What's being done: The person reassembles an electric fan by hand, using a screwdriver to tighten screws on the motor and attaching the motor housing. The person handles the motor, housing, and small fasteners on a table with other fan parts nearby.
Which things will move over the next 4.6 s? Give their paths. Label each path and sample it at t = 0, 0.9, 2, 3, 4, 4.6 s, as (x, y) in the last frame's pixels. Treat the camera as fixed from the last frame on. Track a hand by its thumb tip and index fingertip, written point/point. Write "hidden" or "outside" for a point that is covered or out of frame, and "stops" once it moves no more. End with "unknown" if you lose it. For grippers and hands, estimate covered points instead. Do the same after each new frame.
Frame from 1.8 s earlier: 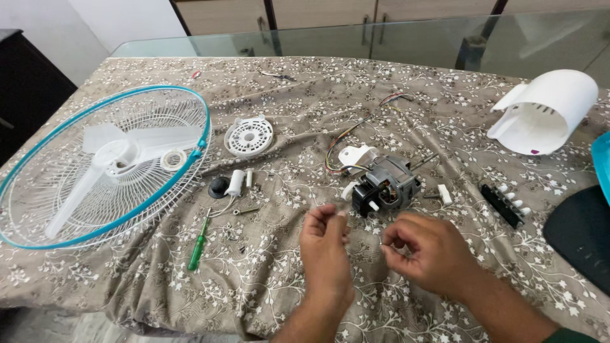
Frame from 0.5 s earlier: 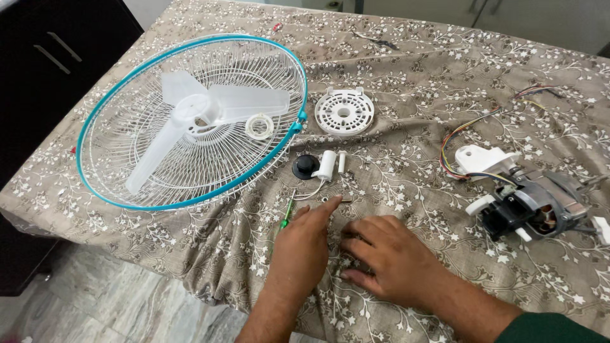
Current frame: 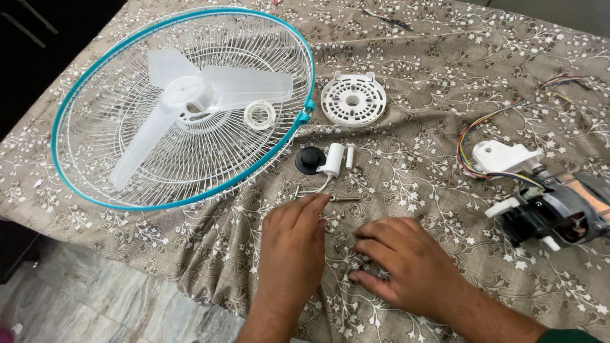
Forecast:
small metal screw: hidden hidden hidden hidden (591, 284) (574, 246)
left hand: (325, 223)/(327, 194) (323, 235)/(321, 213) (302, 239)/(296, 235) (344, 244)/(347, 233) (540, 260)/(514, 220) (543, 259)/(527, 219)
right hand: (354, 279)/(361, 247) (353, 276)/(358, 247) (332, 245)/(340, 232) (479, 296)/(446, 276) (602, 300)/(592, 281) (578, 255)/(580, 242)

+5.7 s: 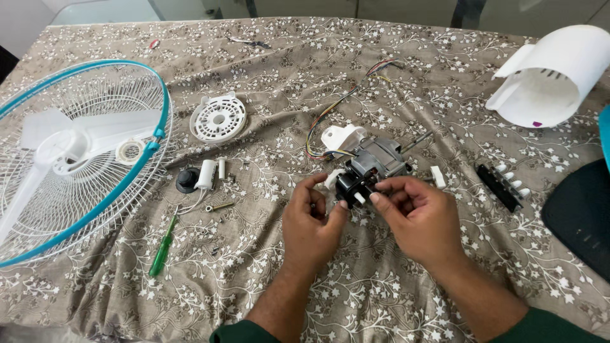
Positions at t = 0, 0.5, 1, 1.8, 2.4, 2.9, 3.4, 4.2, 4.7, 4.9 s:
green-handled screwdriver: (165, 246) (165, 246) (165, 246) (165, 246) (165, 246) (165, 246) (207, 227) (291, 190) (338, 164) (346, 167)
small metal screw: hidden (350, 253) (351, 248) (354, 207) (353, 208) hidden hidden hidden hidden hidden
left hand: (342, 204)/(325, 178) (321, 231)/(346, 229) (339, 234)/(352, 228) (333, 210)/(325, 175) (332, 210)/(326, 179) (306, 209)/(299, 182) (169, 230)/(154, 218) (295, 190)/(295, 191) (349, 167)/(345, 176) (353, 169)/(346, 175)
right hand: (376, 199)/(379, 189) (365, 263)/(362, 245) (356, 257)/(353, 243) (356, 215)/(362, 214) (354, 213)/(361, 212) (355, 235)/(360, 228) (351, 242)/(357, 237) (372, 203)/(375, 189) (364, 198)/(372, 186) (364, 198)/(372, 186)

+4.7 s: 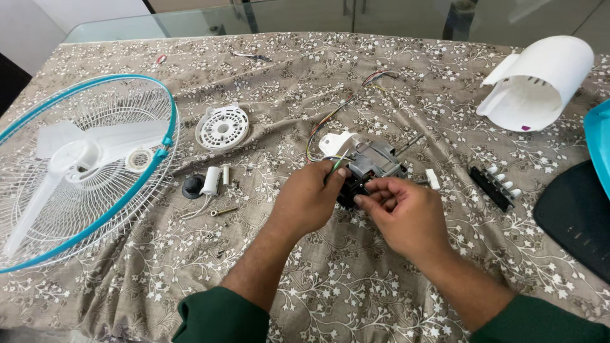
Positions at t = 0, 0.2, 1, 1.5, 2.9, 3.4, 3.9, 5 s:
green-handled screwdriver: (334, 169) (341, 171) (337, 181) (342, 180) (207, 228) (278, 219) (385, 240) (384, 233)
left hand: (344, 170)/(341, 179) (348, 173)/(342, 178) (350, 202)/(350, 181) (350, 197)/(348, 176) (224, 230)/(213, 232) (281, 225)/(297, 222) (335, 208)/(332, 197) (348, 217)/(328, 170)
right hand: (360, 200)/(368, 188) (360, 200)/(367, 189) (365, 191)/(370, 189) (370, 193)/(377, 192) (353, 237)/(363, 196) (352, 243)/(360, 237) (379, 253)/(378, 224) (383, 241)/(392, 232)

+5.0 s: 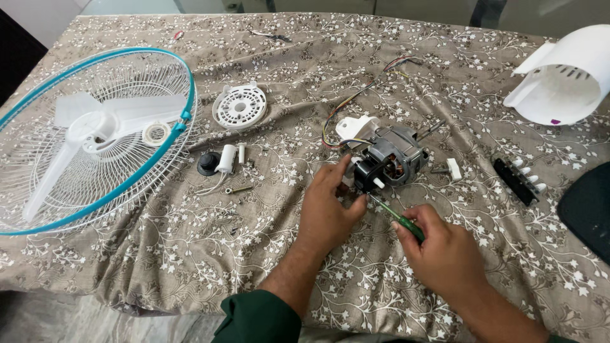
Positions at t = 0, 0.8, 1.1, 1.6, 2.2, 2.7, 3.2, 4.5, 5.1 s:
green-handled screwdriver: (400, 219) (394, 214) (397, 216) (393, 212) (393, 213) (397, 213) (393, 209) (404, 215) (391, 208)
right hand: (399, 227)/(408, 219) (392, 219)/(402, 229) (388, 222)/(402, 216) (397, 218)/(397, 226) (395, 219)/(394, 228) (395, 221)/(404, 218) (394, 222)/(408, 221) (404, 224)/(402, 214) (398, 224)/(402, 212)

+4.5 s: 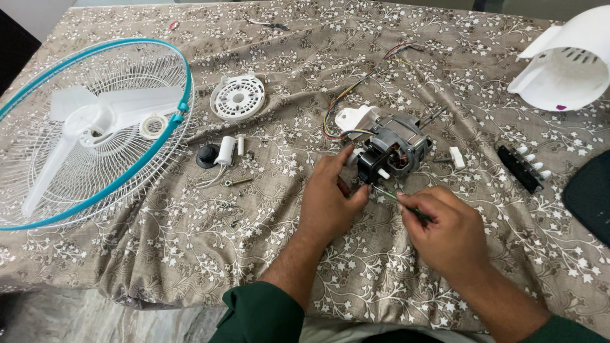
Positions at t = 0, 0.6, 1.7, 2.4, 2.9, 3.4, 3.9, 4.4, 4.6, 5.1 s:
green-handled screwdriver: (404, 204) (392, 196) (390, 201) (402, 204) (395, 198) (399, 200) (389, 198) (366, 222) (337, 230) (181, 206)
left hand: (366, 192)/(350, 145) (366, 193)/(349, 149) (366, 190)/(351, 147) (367, 191)/(349, 146) (368, 188)/(350, 145) (370, 190)/(351, 149) (369, 186)/(350, 145) (349, 224)/(357, 201) (312, 244)/(316, 230) (172, 224)/(166, 218)
right hand: (404, 212)/(402, 202) (399, 212)/(403, 201) (399, 202)/(387, 210) (399, 209)/(401, 200) (397, 208)/(401, 199) (397, 206)/(404, 208) (396, 202)/(395, 206) (374, 246)/(363, 221) (342, 246)/(334, 223) (269, 266)/(260, 214)

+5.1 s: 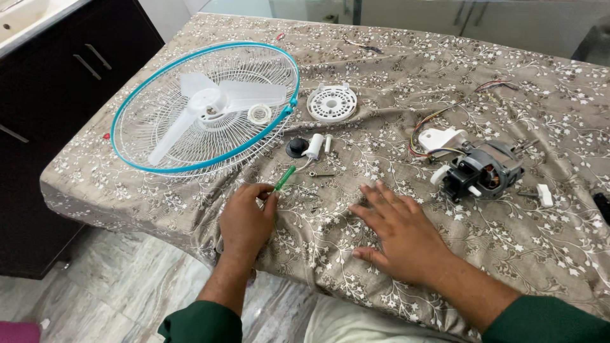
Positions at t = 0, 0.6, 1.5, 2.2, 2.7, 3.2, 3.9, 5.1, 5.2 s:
fan motor with wires and white bracket: (482, 171) (482, 171) (482, 171) (485, 169) (503, 175) (499, 178) (495, 176) (509, 170) (511, 172)
left hand: (275, 196)/(270, 191) (267, 192)/(256, 188) (414, 204)/(410, 184) (472, 196)/(443, 164) (492, 233)/(458, 202) (471, 195)/(452, 192) (446, 175)/(429, 171) (544, 245)/(566, 235) (538, 246)/(552, 238)
right hand: (354, 252)/(352, 205) (355, 252)/(353, 206) (489, 231)/(494, 221) (541, 220)/(557, 214) (546, 217)/(571, 222) (541, 223)/(565, 211) (539, 224)/(556, 210) (591, 203)/(570, 180) (568, 207)/(561, 183)

